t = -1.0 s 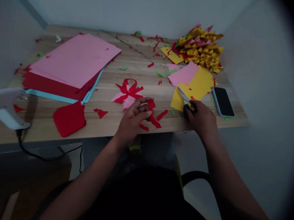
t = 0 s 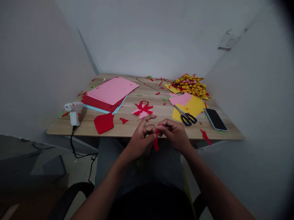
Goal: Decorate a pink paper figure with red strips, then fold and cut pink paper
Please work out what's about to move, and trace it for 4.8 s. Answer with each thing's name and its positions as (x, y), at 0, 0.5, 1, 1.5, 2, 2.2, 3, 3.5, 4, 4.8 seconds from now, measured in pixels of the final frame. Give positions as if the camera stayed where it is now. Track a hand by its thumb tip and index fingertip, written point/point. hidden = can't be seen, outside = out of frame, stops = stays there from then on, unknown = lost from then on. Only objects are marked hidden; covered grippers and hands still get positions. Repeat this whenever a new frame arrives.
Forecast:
white hot glue gun: (74, 112) (74, 112) (74, 112) (74, 112) (74, 112) (74, 112) (158, 101) (155, 108) (149, 108) (152, 107)
long curved red paper strip: (156, 140) (155, 147) (146, 136) (139, 116) (129, 128) (130, 125) stops
left hand: (160, 135)/(155, 117) (154, 142)/(148, 123) (149, 142)/(144, 124) (136, 121)/(135, 127) (71, 123)/(59, 118) (79, 120)/(69, 116) (132, 109)/(131, 106) (139, 111)/(141, 110) stops
right hand: (157, 125)/(159, 128) (192, 134)/(190, 135) (146, 137)/(151, 142) (141, 114)/(144, 118) (134, 122)/(135, 122) (134, 120)/(136, 121) (152, 107)/(149, 110) (152, 114)/(158, 123) (148, 113)/(157, 123) (152, 113)/(160, 123)

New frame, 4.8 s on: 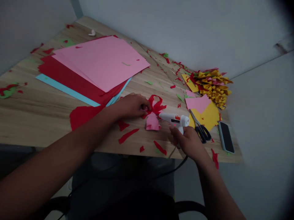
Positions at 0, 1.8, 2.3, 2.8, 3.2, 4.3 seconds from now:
white hot glue gun: (177, 121) hidden hidden outside stops
short red paper strip: (180, 141) (180, 141) (180, 141) (185, 136) (178, 140) (156, 112)
right hand: (170, 126)/(177, 142) (144, 179)/(135, 182) (193, 139)/(190, 134) (185, 135)/(185, 137) (182, 142)/(183, 143) (160, 117)/(161, 120)

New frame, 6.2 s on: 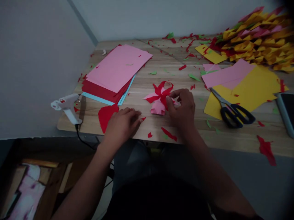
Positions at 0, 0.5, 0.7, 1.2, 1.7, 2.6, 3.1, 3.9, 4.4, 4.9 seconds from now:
long curved red paper strip: (142, 120) (147, 122) (147, 129) (156, 96) (156, 96) (157, 98) (161, 96) (160, 96) (161, 94) (162, 94)
left hand: (140, 119)/(139, 116) (145, 119)/(144, 120) (149, 121)/(147, 121) (152, 99)/(154, 95) (153, 98)/(153, 95) (152, 103)/(152, 102) (153, 99)/(156, 97) (156, 98)/(156, 98) (155, 99)/(156, 98) (158, 99)/(160, 99)
right hand: (168, 99)/(171, 100) (152, 118)/(152, 114) (149, 119)/(152, 121) (163, 90)/(165, 95) (160, 94)/(163, 98) (161, 96)/(164, 94) (170, 92)/(167, 91) (161, 98)/(164, 95) (171, 86)/(173, 89) (174, 83)/(176, 92)

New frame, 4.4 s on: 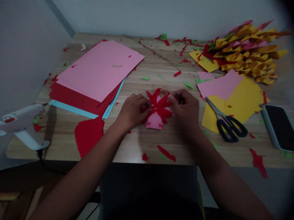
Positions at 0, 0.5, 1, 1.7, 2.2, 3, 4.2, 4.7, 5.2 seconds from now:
dark-handled scissors: (227, 122) (227, 122) (227, 122) (227, 122) (224, 115) (231, 117) (176, 119) (175, 119) (179, 118)
right hand: (169, 98)/(171, 100) (173, 95)/(175, 105) (172, 97)/(169, 102) (160, 105)/(158, 102) (219, 117)/(219, 109) (226, 127)/(231, 116) (180, 126)/(174, 114) (179, 126)/(173, 115) (181, 125)/(178, 114)

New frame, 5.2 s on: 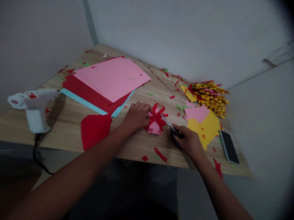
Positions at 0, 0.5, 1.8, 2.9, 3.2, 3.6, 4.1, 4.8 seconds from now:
dark-handled scissors: (172, 128) (196, 130) (199, 132) stops
pink paper figure with red strips: (156, 119) (156, 119) (156, 123) (151, 114) (155, 118) (157, 122) (159, 120) (195, 92)
left hand: (147, 116)/(150, 113) (146, 98)/(146, 97) (153, 122)/(150, 116) (144, 108)/(143, 102) (147, 113)/(147, 109) (149, 115)/(149, 111) (150, 114)/(149, 110) (150, 120)/(144, 115)
right hand: (173, 134)/(171, 126) (200, 133)/(198, 128) (163, 124)/(166, 119) (168, 117)/(168, 113) (162, 119)/(162, 113) (168, 120)/(166, 114) (170, 120)/(167, 115) (206, 93)/(205, 89)

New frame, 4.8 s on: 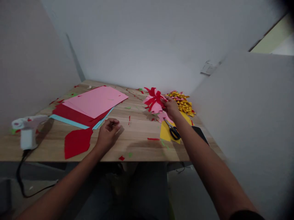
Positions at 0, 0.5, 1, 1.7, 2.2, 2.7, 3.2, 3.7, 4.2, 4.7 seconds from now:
pink paper figure with red strips: (154, 100) (168, 86) (172, 75) (185, 79) (180, 86) (175, 92) stops
large pink paper sheet: (96, 101) (96, 101) (96, 101) (96, 101) (96, 101) (96, 101) (96, 101) (96, 101) (99, 97) (135, 104)
left hand: (122, 125)/(118, 123) (128, 130)/(129, 128) (165, 96)/(165, 100) (126, 112)/(123, 121) (129, 121)/(123, 129) (132, 122)/(124, 130) (132, 123)/(128, 127) (105, 115)/(105, 106) (100, 105)/(94, 106) (133, 112)/(136, 112)
right hand: (160, 99)/(161, 97) (172, 82)/(175, 80) (178, 71)/(180, 67) (190, 76)/(191, 75) (184, 82)/(185, 83) unknown

